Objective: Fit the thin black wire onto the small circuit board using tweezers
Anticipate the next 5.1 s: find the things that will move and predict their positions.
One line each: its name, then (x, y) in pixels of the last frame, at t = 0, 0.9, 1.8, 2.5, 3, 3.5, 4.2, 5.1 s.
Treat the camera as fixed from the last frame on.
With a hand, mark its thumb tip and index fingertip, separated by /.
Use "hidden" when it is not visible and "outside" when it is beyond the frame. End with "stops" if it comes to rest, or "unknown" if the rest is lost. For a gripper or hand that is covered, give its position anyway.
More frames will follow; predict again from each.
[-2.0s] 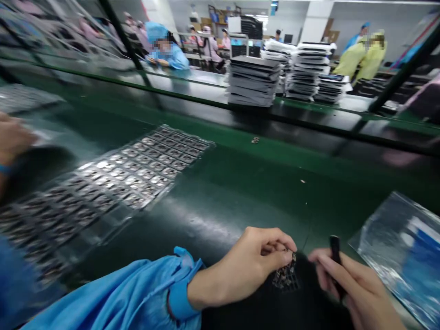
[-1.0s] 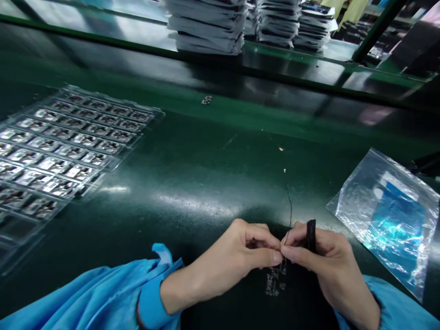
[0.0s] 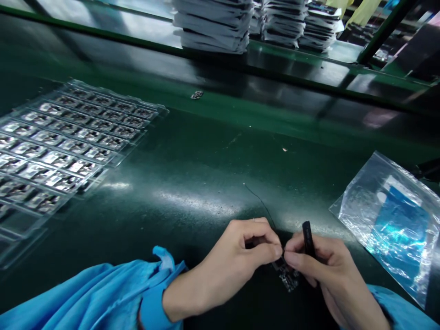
small circuit board: (287, 273) (276, 260) (278, 263) (274, 274) (274, 279) (274, 279) (265, 261) (268, 262)
thin black wire: (265, 208) (296, 208) (286, 204) (275, 206) (278, 207) (274, 208) (269, 203) (274, 203)
black tweezers: (309, 245) (311, 245) (307, 246) (303, 250) (302, 250) (303, 253) (371, 259) (337, 257)
left hand: (282, 248)/(279, 267) (284, 243)/(295, 258) (284, 249)/(291, 260) (284, 246)/(282, 264) (283, 247)/(280, 265) (283, 252)/(274, 266) (272, 241)/(269, 257) (275, 240)/(274, 258)
right hand: (283, 250)/(286, 264) (283, 247)/(286, 266) (283, 249)/(288, 268) (280, 262)/(289, 280) (282, 265)/(293, 285) (284, 259)/(296, 286) (328, 256)/(322, 245) (304, 257)/(304, 252)

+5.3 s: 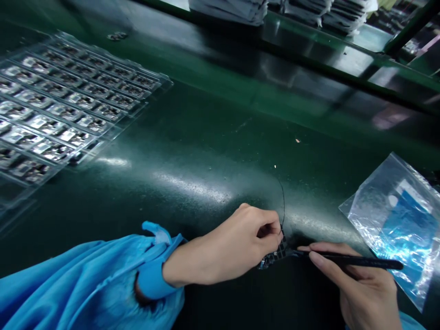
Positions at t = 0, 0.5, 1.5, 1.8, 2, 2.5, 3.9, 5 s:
small circuit board: (273, 257) (273, 258) (272, 260) (273, 260) (275, 265) (275, 270) stops
black tweezers: (348, 259) (346, 256) (348, 261) (351, 254) (351, 253) (349, 256) (346, 255) (364, 283)
left hand: (284, 235)/(280, 252) (283, 237)/(282, 254) (283, 237)/(279, 255) (284, 236)/(284, 249) (285, 239)/(279, 254) (284, 241)/(278, 257) (284, 244)/(278, 262) (282, 244)/(279, 260)
right hand: (310, 255)/(309, 251) (321, 252)/(320, 251) (316, 256)/(317, 255) (325, 246)/(322, 245) (325, 243)/(322, 242) (322, 245)/(324, 250) (319, 246)/(319, 249) (313, 264)/(319, 262)

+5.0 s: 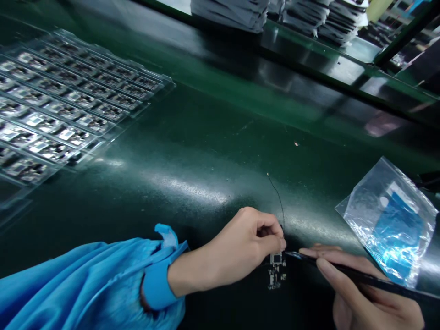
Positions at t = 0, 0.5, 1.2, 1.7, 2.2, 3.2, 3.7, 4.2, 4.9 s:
small circuit board: (276, 270) (276, 269) (283, 283) (281, 280) (282, 281) (280, 285) stops
thin black wire: (281, 204) (281, 205) (288, 208) (289, 209) (292, 210) (288, 212) stops
black tweezers: (361, 277) (343, 267) (323, 257) (321, 265) (320, 276) (315, 263) (320, 260) (314, 263) (316, 259)
left hand: (283, 243)/(281, 258) (285, 244)/(281, 258) (294, 254)/(290, 270) (294, 254)/(285, 273) (291, 256)/(284, 277) (293, 259)/(287, 275) (297, 259)/(290, 273) (292, 259)/(284, 276) (297, 258)/(288, 274)

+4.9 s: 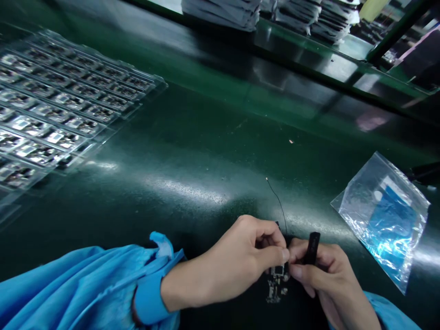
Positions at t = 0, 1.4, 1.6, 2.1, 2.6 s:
small circuit board: (278, 281) (285, 274) (286, 275) (285, 264) (287, 273)
thin black wire: (282, 210) (293, 209) (293, 209) (298, 208) (293, 208)
black tweezers: (311, 253) (315, 253) (315, 254) (315, 270) (314, 255)
left hand: (293, 253)/(284, 269) (287, 261)/(288, 269) (287, 264)/(288, 273) (281, 258)/(289, 273) (287, 262)/(289, 272)
right hand: (288, 267)/(289, 276) (293, 261)/(300, 277) (293, 262)/(300, 278) (295, 262)/(294, 274) (292, 259)/(304, 281)

